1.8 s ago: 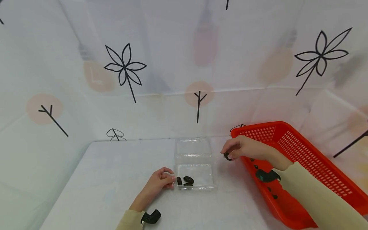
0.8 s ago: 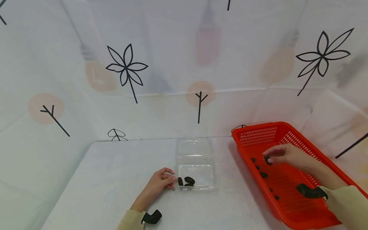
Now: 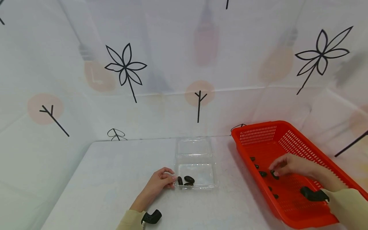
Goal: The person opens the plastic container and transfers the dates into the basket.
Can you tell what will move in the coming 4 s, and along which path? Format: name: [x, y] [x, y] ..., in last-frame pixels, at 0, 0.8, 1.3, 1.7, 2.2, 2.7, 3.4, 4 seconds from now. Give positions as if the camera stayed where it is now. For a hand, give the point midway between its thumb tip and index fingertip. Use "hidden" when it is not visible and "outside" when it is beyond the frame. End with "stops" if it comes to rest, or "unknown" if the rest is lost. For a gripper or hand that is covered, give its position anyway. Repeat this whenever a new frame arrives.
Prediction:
dark brown date: [275, 174] [269, 184] stops
right hand: [279, 173] [273, 162] [250, 155] [232, 155] [215, 159] [201, 166] [194, 177] [196, 183]

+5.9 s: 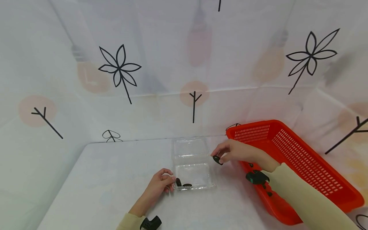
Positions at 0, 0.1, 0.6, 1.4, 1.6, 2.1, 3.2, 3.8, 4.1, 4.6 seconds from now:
dark brown date: [217, 160] [223, 158] [246, 157] [264, 165] [264, 167] [267, 172] [267, 180] stops
right hand: [221, 160] [227, 158] [250, 156] [268, 163] [268, 165] [271, 172] [263, 159] [238, 156] [226, 155] [207, 161]

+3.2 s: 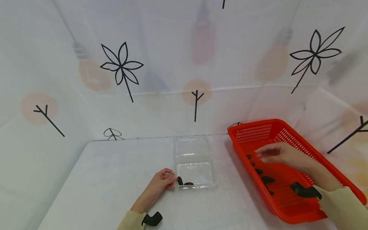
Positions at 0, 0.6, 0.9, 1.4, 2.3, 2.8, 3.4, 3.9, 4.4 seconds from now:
dark brown date: [189, 185] [189, 185] [189, 185] [189, 185] [189, 185] [189, 185] [194, 185] [192, 181] [194, 173]
right hand: [265, 158] [240, 155] [229, 154] [209, 160] [193, 174] [193, 183] [194, 185] [194, 182] [196, 172]

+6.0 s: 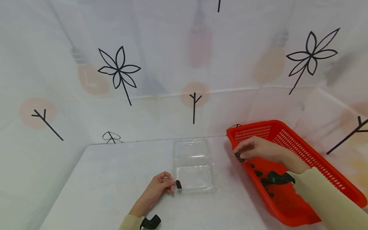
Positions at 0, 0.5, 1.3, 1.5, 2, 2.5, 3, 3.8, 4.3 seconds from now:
dark brown date: [240, 157] [267, 164] [268, 168] [266, 175] stops
right hand: [244, 155] [270, 161] [272, 166] [272, 166] [266, 159] [249, 155] [231, 157] [201, 170] [189, 179]

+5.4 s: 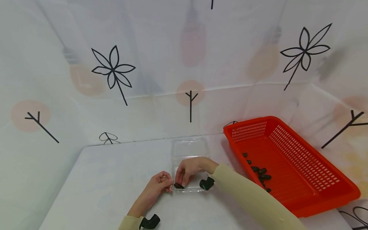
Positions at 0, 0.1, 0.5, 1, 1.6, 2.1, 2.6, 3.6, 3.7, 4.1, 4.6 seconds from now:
dark brown date: [179, 186] [180, 186] [181, 187] [182, 187] [181, 186] [180, 182] [181, 173] [197, 153] [201, 151] [218, 145] [250, 144]
right hand: [185, 186] [186, 187] [186, 189] [187, 190] [185, 187] [184, 183] [185, 173] [203, 152] [207, 149] [223, 143] [256, 143]

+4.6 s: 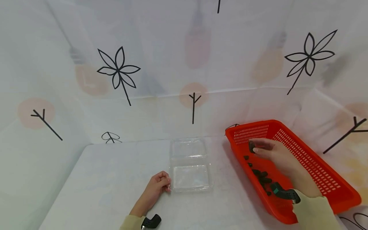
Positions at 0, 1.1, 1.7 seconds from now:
dark brown date: [252, 147] [263, 159] [257, 167]
right hand: [258, 146] [269, 159] [269, 158]

